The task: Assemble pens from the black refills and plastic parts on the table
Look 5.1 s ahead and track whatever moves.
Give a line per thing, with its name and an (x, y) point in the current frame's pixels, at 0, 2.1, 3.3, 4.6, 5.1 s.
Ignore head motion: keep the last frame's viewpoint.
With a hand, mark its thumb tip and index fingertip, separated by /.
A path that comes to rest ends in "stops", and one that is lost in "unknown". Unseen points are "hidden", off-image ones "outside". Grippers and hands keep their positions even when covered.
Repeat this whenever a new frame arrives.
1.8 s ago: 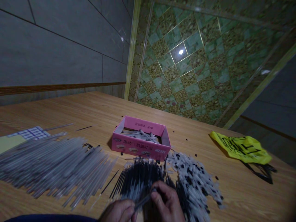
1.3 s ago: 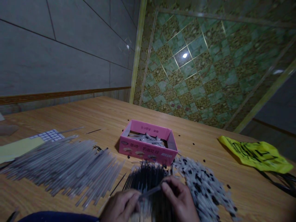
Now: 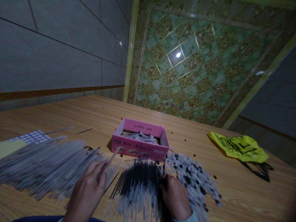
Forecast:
translucent pen barrel: (109, 163) (124, 189) (126, 193) stops
left hand: (107, 170)/(111, 165) (125, 188)/(125, 187) (126, 190)/(125, 187) stops

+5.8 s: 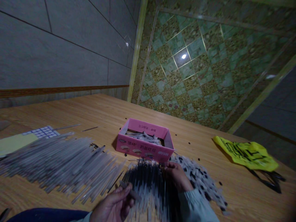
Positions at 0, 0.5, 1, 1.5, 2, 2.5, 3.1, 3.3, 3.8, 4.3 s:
small black pen end cap: hidden (171, 157) (155, 182) (148, 191) (148, 192) (148, 195) (148, 192) (148, 193) (148, 196) hidden
right hand: (162, 168)/(162, 169) (170, 159)/(172, 154) (156, 190)/(157, 183) (151, 195)/(151, 192) (150, 195)/(149, 194) (150, 192)/(150, 195) (150, 195)/(149, 195) (149, 197)/(149, 195) (150, 194)/(148, 204) (150, 198)/(149, 208)

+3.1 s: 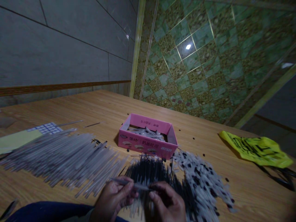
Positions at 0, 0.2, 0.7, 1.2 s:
right hand: (152, 193)/(152, 191) (152, 194)/(151, 192) (152, 191)/(151, 200) (153, 195)/(151, 204)

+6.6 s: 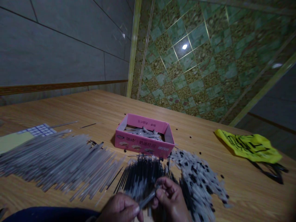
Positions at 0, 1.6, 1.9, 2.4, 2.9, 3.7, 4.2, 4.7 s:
translucent pen barrel: (146, 201) (139, 201) (158, 155) (158, 139) hidden hidden hidden hidden
translucent pen barrel: hidden hidden hidden hidden (124, 177) (128, 188) stops
right hand: (156, 190)/(156, 189) (158, 185)/(155, 185) (177, 161)/(177, 158) (166, 139)/(166, 136) (164, 191)/(160, 189) (150, 190)/(141, 182) (150, 181)/(149, 181) (153, 195)/(147, 193)

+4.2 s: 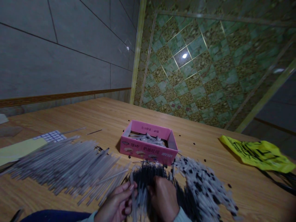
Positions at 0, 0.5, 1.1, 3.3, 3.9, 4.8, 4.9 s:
translucent pen barrel: (133, 195) (132, 194) (127, 194) (149, 203) (140, 194) (141, 197) (141, 197)
left hand: (135, 187)/(136, 186) (132, 184)/(131, 182) (128, 180)/(130, 176) (147, 211)/(152, 214) (139, 199)/(143, 193) (143, 200)/(148, 197) (143, 200)/(149, 196)
right hand: (154, 188)/(153, 187) (158, 201)/(152, 199) (159, 213)/(154, 217) (166, 189)/(166, 189) (178, 170)/(176, 168) (170, 165)/(174, 172) (171, 166)/(173, 173)

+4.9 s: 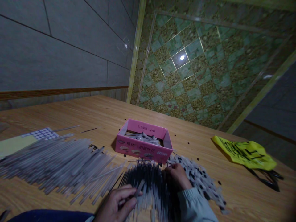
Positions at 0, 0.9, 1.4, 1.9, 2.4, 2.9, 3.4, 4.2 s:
translucent pen barrel: (136, 195) (139, 195) (141, 196) (142, 197) (142, 199) (141, 202) (140, 200) (141, 199)
small black pen end cap: hidden (162, 170) (153, 189) (152, 192) (151, 194) hidden hidden hidden
right hand: (165, 165)/(167, 171) (162, 172)/(159, 171) (155, 192)/(154, 188) (154, 193)/(151, 192) (153, 195)/(150, 195) (150, 195)/(150, 207) (149, 198)/(148, 205) (150, 196)/(151, 204)

